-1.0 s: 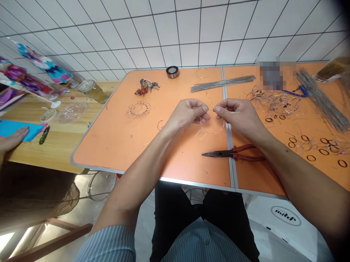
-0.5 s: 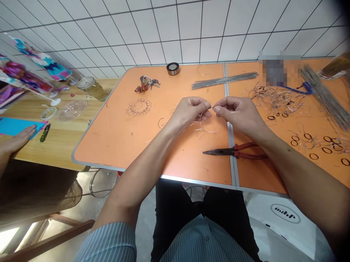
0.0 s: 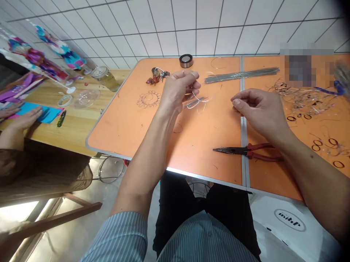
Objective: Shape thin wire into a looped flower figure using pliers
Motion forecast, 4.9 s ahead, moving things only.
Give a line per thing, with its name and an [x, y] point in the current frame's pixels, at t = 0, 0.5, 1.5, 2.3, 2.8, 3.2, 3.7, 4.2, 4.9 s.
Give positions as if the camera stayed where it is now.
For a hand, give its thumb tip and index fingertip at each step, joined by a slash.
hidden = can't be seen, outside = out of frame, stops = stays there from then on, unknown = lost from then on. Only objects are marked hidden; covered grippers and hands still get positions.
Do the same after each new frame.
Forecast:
looped thin wire figure: [197, 96] [185, 80] [183, 81] [218, 116] [220, 125] [224, 125] [219, 125] stops
yellow-handled pliers: hidden [253, 115] [253, 115] [253, 115] [253, 115] [251, 114] [250, 114] [248, 114] [253, 102]
short straight wire piece: hidden [192, 103] [196, 102] [242, 86] [241, 100] [232, 104] hidden hidden hidden
left hand: [202, 73]/[196, 81] [180, 61]/[176, 68] [180, 59]/[176, 66] [221, 97]/[218, 101] [222, 113]/[222, 117] [233, 109]/[231, 108] [221, 108]/[223, 104] [222, 104]/[224, 101] [221, 95]/[221, 95]
right hand: [231, 103]/[231, 104] [201, 99]/[197, 101] [202, 97]/[201, 101] [237, 95]/[240, 90] [238, 103]/[242, 100] [232, 104]/[233, 104] [249, 119]/[249, 114] [251, 115]/[251, 118] [250, 94]/[245, 98]

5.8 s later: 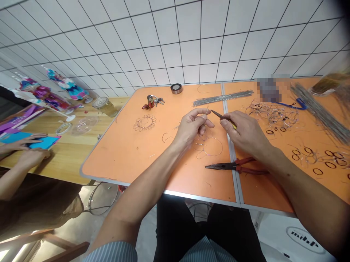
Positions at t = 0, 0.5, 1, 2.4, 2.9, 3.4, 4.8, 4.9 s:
right hand: [222, 120]/[220, 124] [221, 122]/[220, 122] [221, 122]/[220, 122] [221, 123]/[222, 125] [221, 123]/[223, 132] [218, 120]/[220, 135] [218, 115]/[219, 132] [218, 116]/[219, 132]

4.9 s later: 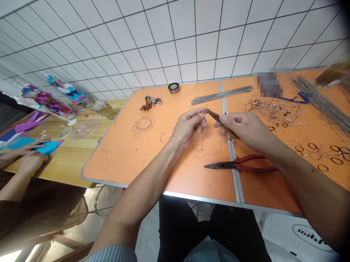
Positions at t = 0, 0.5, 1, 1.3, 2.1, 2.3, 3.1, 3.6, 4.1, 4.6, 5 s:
left hand: [205, 113]/[208, 111] [204, 114]/[208, 113] [205, 115]/[210, 115] [205, 115]/[209, 115] [204, 117]/[207, 120] [203, 116]/[205, 120] [209, 118]/[202, 118] [207, 113]/[202, 117] [215, 118]/[209, 123] [204, 131]/[204, 132] [206, 124]/[204, 128]
right hand: [214, 113]/[217, 131] [213, 114]/[218, 131] [213, 117]/[218, 132] [214, 117]/[218, 132] [216, 122]/[224, 133] [216, 122]/[226, 132] [214, 130]/[212, 128] [214, 124]/[215, 119] [221, 108]/[220, 114] [217, 121]/[219, 125] [217, 130]/[218, 135]

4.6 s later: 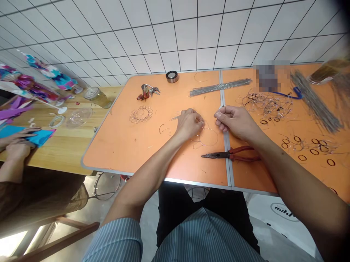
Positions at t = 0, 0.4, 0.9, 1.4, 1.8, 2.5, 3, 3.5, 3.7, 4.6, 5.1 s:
looped thin wire figure: [208, 132] [208, 132] [206, 132] [205, 132] [205, 129] [206, 125] [205, 126] [205, 125] [205, 127] [208, 134] [209, 133]
left hand: [202, 123]/[202, 124] [205, 117]/[202, 120] [204, 116]/[202, 118] [205, 115]/[202, 117] [210, 110]/[203, 114] [206, 119]/[204, 117] [204, 119]/[203, 119] [203, 117]/[203, 117] [207, 119]/[206, 119] [211, 121]/[211, 122] [214, 120]/[214, 124]
right hand: [215, 114]/[217, 118] [215, 122]/[215, 127] [212, 122]/[217, 128] [212, 125]/[217, 131] [213, 124]/[217, 129] [216, 120]/[221, 126] [216, 121]/[219, 126] [216, 121]/[220, 126] [215, 123]/[218, 127] [223, 103]/[228, 106] [216, 112]/[217, 114]

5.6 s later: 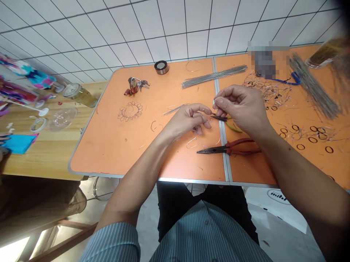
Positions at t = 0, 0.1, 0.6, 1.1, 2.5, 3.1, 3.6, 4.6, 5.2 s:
looped thin wire figure: [203, 131] [205, 131] [203, 132] [198, 133] [187, 117] [190, 117] stops
yellow-handled pliers: [226, 121] [226, 121] [226, 121] [226, 121] [208, 108] [206, 105] stops
left hand: [208, 119]/[211, 116] [208, 121]/[212, 118] [215, 117]/[210, 125] [207, 113]/[205, 119] [187, 87]/[186, 94] [189, 85]/[187, 93] [190, 85]/[189, 94] stops
right hand: [208, 98]/[216, 102] [207, 99]/[215, 102] [205, 103]/[212, 106] [215, 104]/[215, 104] [211, 113]/[207, 116] [206, 110]/[208, 108] stops

